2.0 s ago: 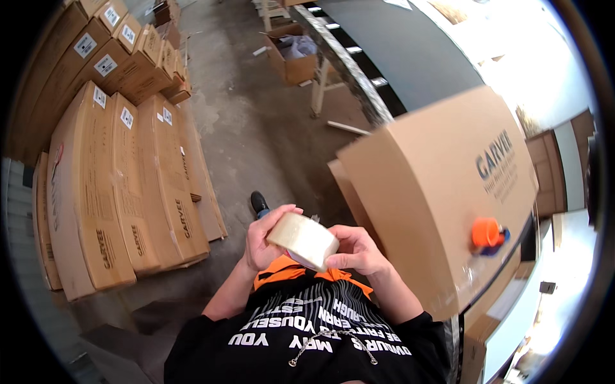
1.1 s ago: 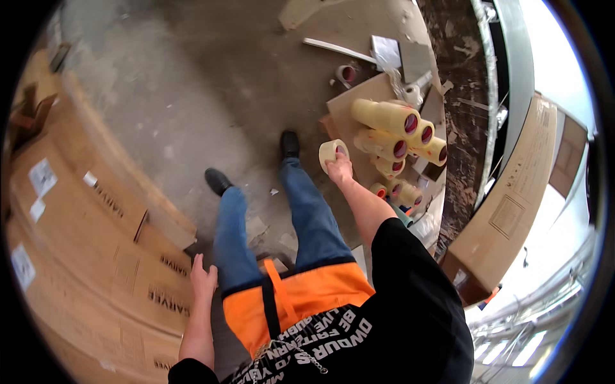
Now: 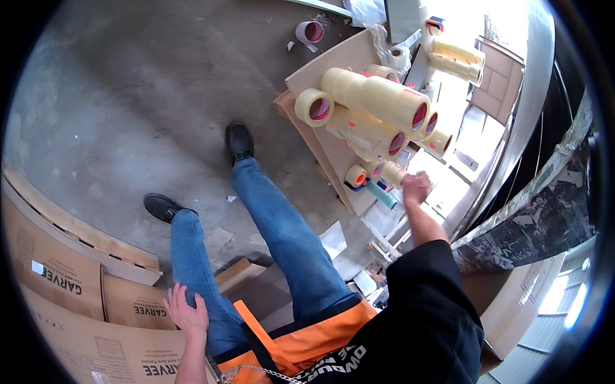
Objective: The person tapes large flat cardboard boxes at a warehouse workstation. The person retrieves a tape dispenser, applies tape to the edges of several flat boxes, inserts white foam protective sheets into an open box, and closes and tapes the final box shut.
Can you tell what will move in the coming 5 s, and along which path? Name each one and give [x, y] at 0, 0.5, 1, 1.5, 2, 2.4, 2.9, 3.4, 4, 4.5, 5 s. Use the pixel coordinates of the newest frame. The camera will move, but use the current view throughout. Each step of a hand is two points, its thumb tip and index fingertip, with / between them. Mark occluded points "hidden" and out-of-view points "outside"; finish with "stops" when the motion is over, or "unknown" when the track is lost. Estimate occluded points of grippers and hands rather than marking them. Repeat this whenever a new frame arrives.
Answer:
clear packing tape roll: [414, 182] [453, 150] [308, 157] outside [496, 302] [480, 259] [471, 274] [474, 334] [474, 343] [471, 356] [452, 341]
orange and blue tape dispenser: [486, 308] [486, 308] [486, 308] [486, 308] [486, 308] [486, 308] [485, 295] [486, 342] [477, 350] [475, 356] [466, 333]
left hand: [194, 298]/[182, 289] [188, 294]/[176, 284] [200, 322]/[178, 310] unknown
right hand: [409, 176]/[415, 175] [440, 143]/[455, 152] [312, 196]/[317, 187] unknown

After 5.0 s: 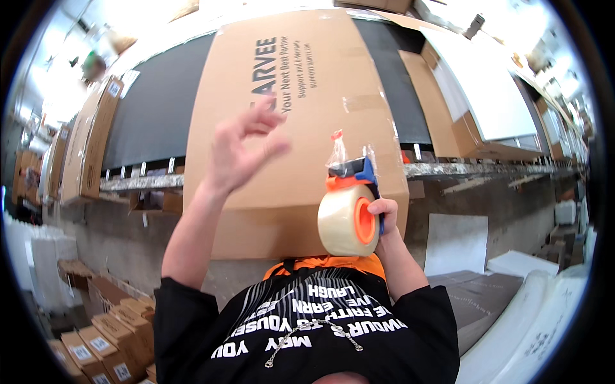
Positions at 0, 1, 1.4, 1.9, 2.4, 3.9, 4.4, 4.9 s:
clear packing tape roll: [348, 221] [363, 159] [363, 159] [361, 162] [387, 195] [375, 285] [400, 277] [398, 255]
orange and blue tape dispenser: [360, 190] [370, 145] [370, 145] [367, 145] [374, 176] [376, 270] [413, 256] [418, 234]
large flat GARVEE cardboard box: [291, 125] [290, 133] [294, 126] [288, 119] [291, 126] [287, 140] [289, 134] [290, 127]
left hand: [287, 145]/[273, 98] [279, 208]/[287, 180] [315, 218]/[312, 175] [325, 214]/[331, 172] [331, 207]/[340, 172] [327, 213]/[335, 170] unknown
right hand: [373, 213]/[340, 183] [403, 229]/[379, 224] [397, 198]/[374, 196] [370, 163]/[370, 150] [385, 180]/[380, 160] [386, 284]/[377, 259] [420, 278]/[403, 251] [420, 264]/[407, 218]

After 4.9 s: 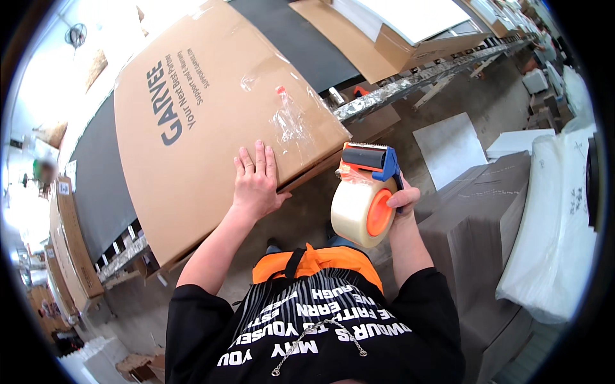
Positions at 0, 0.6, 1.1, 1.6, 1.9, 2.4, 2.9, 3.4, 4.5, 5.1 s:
clear packing tape roll: [363, 211] [256, 290] [240, 315] [229, 332] [225, 338] [203, 347] [175, 347] hidden hidden hidden
orange and blue tape dispenser: [375, 180] [270, 278] [237, 312] [227, 321] [233, 332] [209, 344] [185, 355] [186, 349] [167, 287] [171, 280]
large flat GARVEE cardboard box: [216, 125] [216, 121] [216, 121] [216, 121] [216, 121] [216, 121] [216, 121] [216, 121] [216, 121] [198, 135]
left hand: [285, 195]/[267, 150] [262, 241]/[279, 237] [233, 267]/[227, 266] [163, 241]/[164, 241] outside outside [184, 330]/[194, 323] [203, 312]/[208, 307] [163, 231]/[166, 228] [177, 265]/[170, 249]
right hand: [397, 206]/[362, 162] [299, 298]/[299, 248] [267, 313]/[244, 302] [248, 326]/[246, 303] [263, 343]/[253, 309] [244, 354]/[232, 320] [227, 356]/[206, 350] [226, 347]/[201, 343] [193, 294]/[177, 276] [193, 291]/[181, 267]

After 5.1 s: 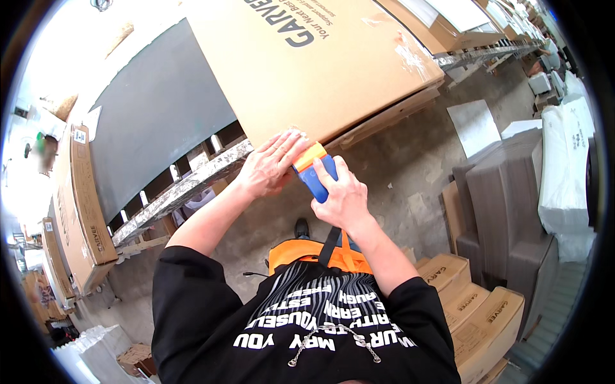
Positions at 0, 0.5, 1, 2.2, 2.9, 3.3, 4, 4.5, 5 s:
clear packing tape roll: hidden hidden [369, 222] [449, 137] [374, 136] [252, 220] [224, 222] [208, 226] [234, 231]
orange and blue tape dispenser: [316, 170] [311, 168] [371, 206] [439, 126] [379, 127] [264, 203] [231, 209] [216, 210] [239, 218]
large flat GARVEE cardboard box: [307, 58] [306, 69] [297, 68] [324, 55] [301, 66] [287, 79] [281, 82] [274, 98] [284, 84]
left hand: [287, 176]/[303, 140] [276, 181]/[296, 168] [281, 177]/[293, 163] [383, 114]/[389, 80] [399, 99]/[396, 96] [303, 156]/[300, 146] [242, 175]/[280, 152] [235, 190]/[271, 173] [237, 178]/[265, 176]
right hand: [321, 199]/[318, 161] [301, 200]/[304, 187] [380, 214]/[368, 207] [451, 134]/[426, 119] [388, 137]/[384, 122] [261, 221]/[278, 191] [230, 221]/[242, 198] [218, 218]/[229, 197] [241, 228]/[241, 210]

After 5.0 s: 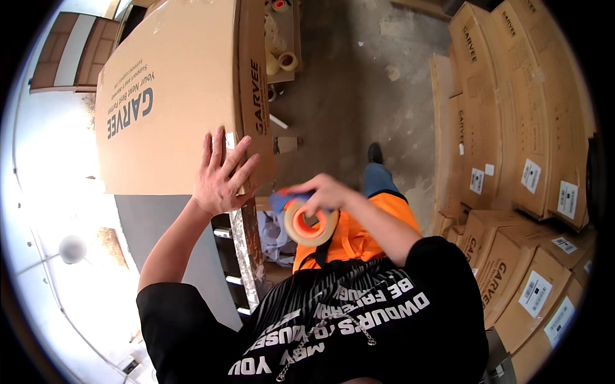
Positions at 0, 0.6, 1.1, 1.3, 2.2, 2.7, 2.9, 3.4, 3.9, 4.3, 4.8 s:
clear packing tape roll: [309, 221] [361, 47] outside outside outside outside [240, 17] outside [156, 17] [161, 64] [157, 79]
orange and blue tape dispenser: [298, 207] [355, 32] outside outside [275, 55] outside [237, 1] outside [145, 15] [149, 73] [146, 84]
large flat GARVEE cardboard box: [178, 101] [194, 24] [178, 28] [171, 34] [176, 52] [165, 98] [183, 122] [172, 106] [173, 108] [169, 111] [173, 103]
left hand: [251, 188]/[257, 155] [278, 50]/[279, 17] [263, 26]/[244, 8] [263, 18]/[206, 11] [224, 16]/[183, 28] [182, 147]/[155, 166] [216, 243]/[229, 240] [255, 171]/[257, 163] [210, 186]/[230, 196] [149, 224]/[170, 241] [157, 229]/[163, 232]
right hand: [309, 212]/[293, 201] [376, 38]/[346, 35] outside outside [300, 43]/[283, 56] outside [254, 1]/[231, 3] outside [153, 6]/[147, 17] [147, 62]/[146, 70] [154, 72]/[146, 76]

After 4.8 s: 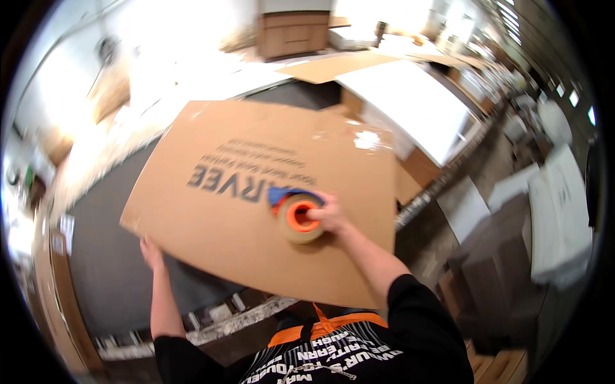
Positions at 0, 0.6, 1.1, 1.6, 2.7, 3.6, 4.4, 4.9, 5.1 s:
clear packing tape roll: [302, 218] [414, 277] [475, 228] [479, 187] [489, 163] [483, 141] [466, 121] stops
orange and blue tape dispenser: [293, 204] [416, 259] [479, 214] [481, 176] [491, 153] [487, 137] [467, 120] stops
large flat GARVEE cardboard box: [269, 192] [316, 177] stops
white foam sheet: [408, 101] [408, 101] [408, 107] [416, 115] [411, 127] [416, 127] [437, 105] [399, 128] [388, 135]
left hand: [145, 235]/[143, 235] [344, 170]/[323, 148] [393, 136]/[378, 135] [392, 156]/[381, 146] [361, 178]/[351, 174] [378, 189]/[360, 185] [417, 178]/[404, 165] [431, 161]/[413, 153] [435, 158]/[417, 151]
right hand: [309, 213]/[300, 196] [428, 275]/[425, 259] [486, 232]/[484, 220] [487, 187]/[484, 179] [494, 163]/[491, 159] [490, 141]/[488, 141] [467, 139]/[462, 129] [460, 142]/[453, 129] [457, 142]/[451, 129]

